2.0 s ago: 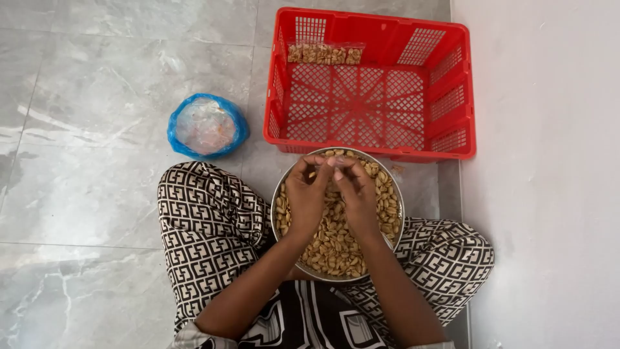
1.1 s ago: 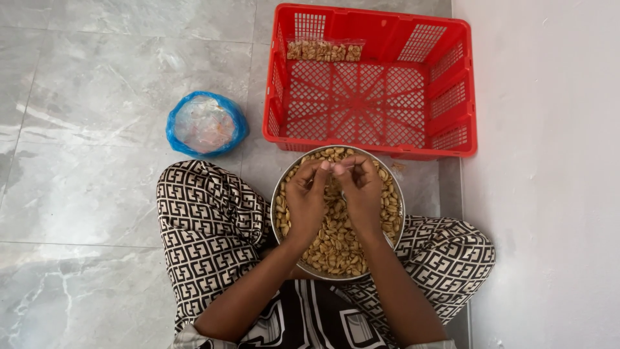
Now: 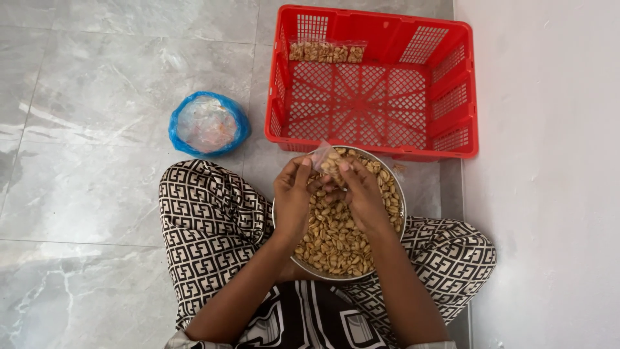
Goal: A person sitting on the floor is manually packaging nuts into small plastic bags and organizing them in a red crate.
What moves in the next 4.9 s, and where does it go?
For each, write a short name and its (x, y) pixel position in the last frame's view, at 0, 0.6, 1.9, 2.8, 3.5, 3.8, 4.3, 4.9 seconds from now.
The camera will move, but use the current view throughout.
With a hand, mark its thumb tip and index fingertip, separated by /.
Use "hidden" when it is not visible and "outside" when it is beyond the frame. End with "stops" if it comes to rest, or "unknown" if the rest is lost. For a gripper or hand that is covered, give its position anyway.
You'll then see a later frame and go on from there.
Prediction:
small clear bag of nuts: (328, 162) (333, 178) (339, 187) (328, 183) (332, 183) (324, 174) (321, 176) (325, 187)
left hand: (307, 160)/(320, 163) (320, 164)/(323, 186) (322, 169)/(326, 198) (312, 164)/(315, 193) (316, 166)/(317, 198) (299, 158)/(308, 193) (313, 157)/(307, 148) (321, 172)/(324, 178)
right hand: (345, 162)/(335, 170) (346, 163)/(343, 180) (339, 182)/(339, 189) (344, 177)/(337, 203) (350, 170)/(357, 200) (343, 169)/(330, 149) (309, 183)/(305, 184) (318, 181)/(319, 209)

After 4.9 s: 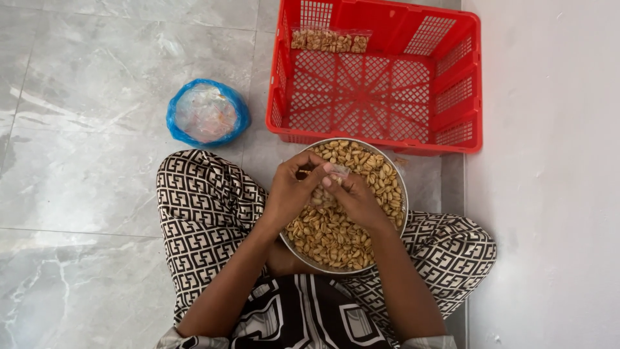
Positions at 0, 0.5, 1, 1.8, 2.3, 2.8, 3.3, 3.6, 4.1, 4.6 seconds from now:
small clear bag of nuts: (330, 179) (329, 174) (326, 172) (329, 176) (327, 176) (316, 169) (333, 168) (332, 172) (329, 174) (325, 169)
left hand: (327, 164)/(328, 169) (323, 159)/(324, 165) (320, 157)/(321, 163) (322, 161)/(325, 166) (322, 162)/(324, 166) (304, 153)/(307, 156) (329, 156)/(328, 147) (322, 157)/(326, 160) (328, 162)/(331, 163) (316, 151)/(320, 156)
right hand: (324, 173)/(323, 201) (310, 189)/(319, 214) (325, 173)/(308, 199) (315, 198)/(311, 211) (312, 200)/(307, 206) (310, 191)/(316, 150) (321, 181)/(307, 167) (318, 182)/(301, 181) (316, 196)/(304, 191) (327, 179)/(325, 155)

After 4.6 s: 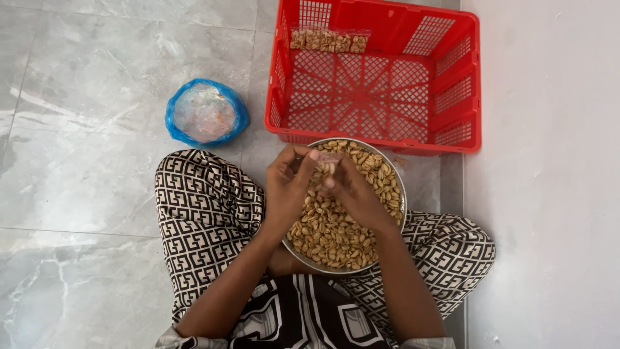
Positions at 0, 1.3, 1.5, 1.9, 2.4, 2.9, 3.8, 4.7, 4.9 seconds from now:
small clear bag of nuts: (325, 170) (338, 175) (338, 174) (335, 173) (338, 178) stops
left hand: (316, 151)/(320, 157) (335, 159)/(338, 164) (328, 156)/(337, 163) (329, 155)/(337, 161) (337, 159)/(340, 166) (329, 160)/(340, 164) (328, 160)/(338, 162) (337, 159)/(333, 157) (340, 161)/(336, 159)
right hand: (327, 180)/(325, 155) (350, 156)/(339, 168) (357, 154)/(342, 171) (345, 159)/(337, 166) (350, 158)/(338, 168) (361, 159)/(343, 167) (362, 157)/(342, 160) (343, 163)/(333, 156) (346, 163)/(334, 161)

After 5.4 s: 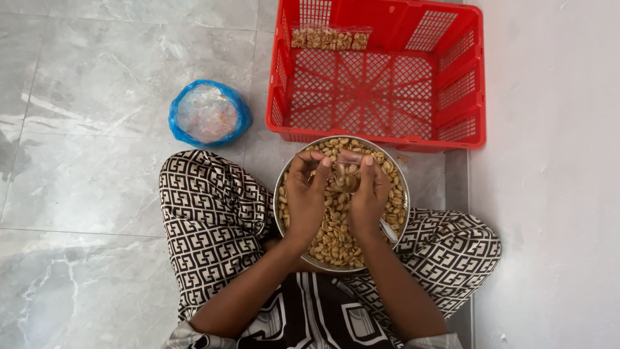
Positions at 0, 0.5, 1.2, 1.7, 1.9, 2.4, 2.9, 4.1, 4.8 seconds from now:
small clear bag of nuts: (345, 174) (341, 178) (338, 177) (349, 165) (352, 163) (334, 159) (328, 159) (330, 160) (332, 166)
left hand: (328, 159)/(325, 159) (339, 161)/(341, 166) (335, 161)/(343, 162) (349, 169)/(348, 165) (344, 170)/(341, 167) (326, 162)/(324, 157) (334, 164)/(316, 144) (325, 162)/(315, 139) (308, 154)/(327, 159)
right hand: (372, 159)/(344, 153) (355, 160)/(339, 159) (347, 160)/(339, 161) (361, 149)/(351, 150) (369, 148)/(358, 147) (351, 156)/(349, 155) (348, 159)/(346, 158) (348, 160)/(347, 159) (353, 159)/(349, 156)

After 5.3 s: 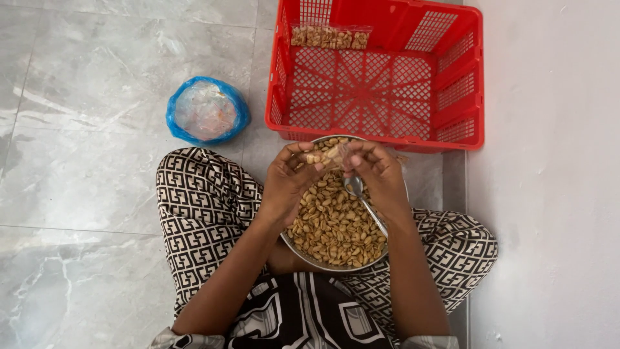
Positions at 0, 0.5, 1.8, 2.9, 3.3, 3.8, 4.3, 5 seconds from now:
small clear bag of nuts: (329, 156) (332, 160) (342, 159) (324, 153) (335, 148) (332, 155) (337, 149) (341, 145)
left hand: (321, 162)/(312, 146) (325, 164)/(325, 156) (337, 176)/(330, 165) (325, 162)/(321, 164) (323, 161)/(332, 158) (328, 161)/(322, 157) (339, 173)/(329, 148) (339, 172)/(336, 148)
right hand: (355, 157)/(351, 149) (350, 161)/(347, 160) (339, 165)/(341, 154) (337, 159)/(341, 148) (331, 172)/(338, 147) (336, 162)/(336, 155) (338, 164)/(341, 167) (330, 168)/(329, 151)

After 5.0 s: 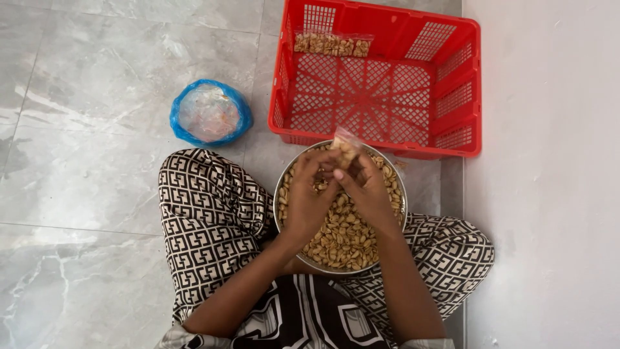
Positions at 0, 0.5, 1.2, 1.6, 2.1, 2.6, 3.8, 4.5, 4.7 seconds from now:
small clear bag of nuts: (344, 148) (339, 156) (335, 172) (336, 177) (344, 174) (343, 177) (337, 173) (335, 179) (332, 183)
left hand: (342, 175)/(339, 151) (334, 168)/(330, 159) (322, 162)/(323, 168) (324, 163)/(327, 181) (325, 161)/(329, 184) (325, 160)/(329, 184) (338, 163)/(332, 153) (334, 164)/(330, 169) (333, 168)/(330, 172)
right hand: (333, 171)/(332, 154) (341, 165)/(337, 160) (340, 174)/(338, 170) (348, 165)/(342, 176) (346, 165)/(350, 185) (361, 168)/(356, 177) (328, 187)/(316, 178) (318, 188)/(341, 215) (314, 173)/(334, 214)

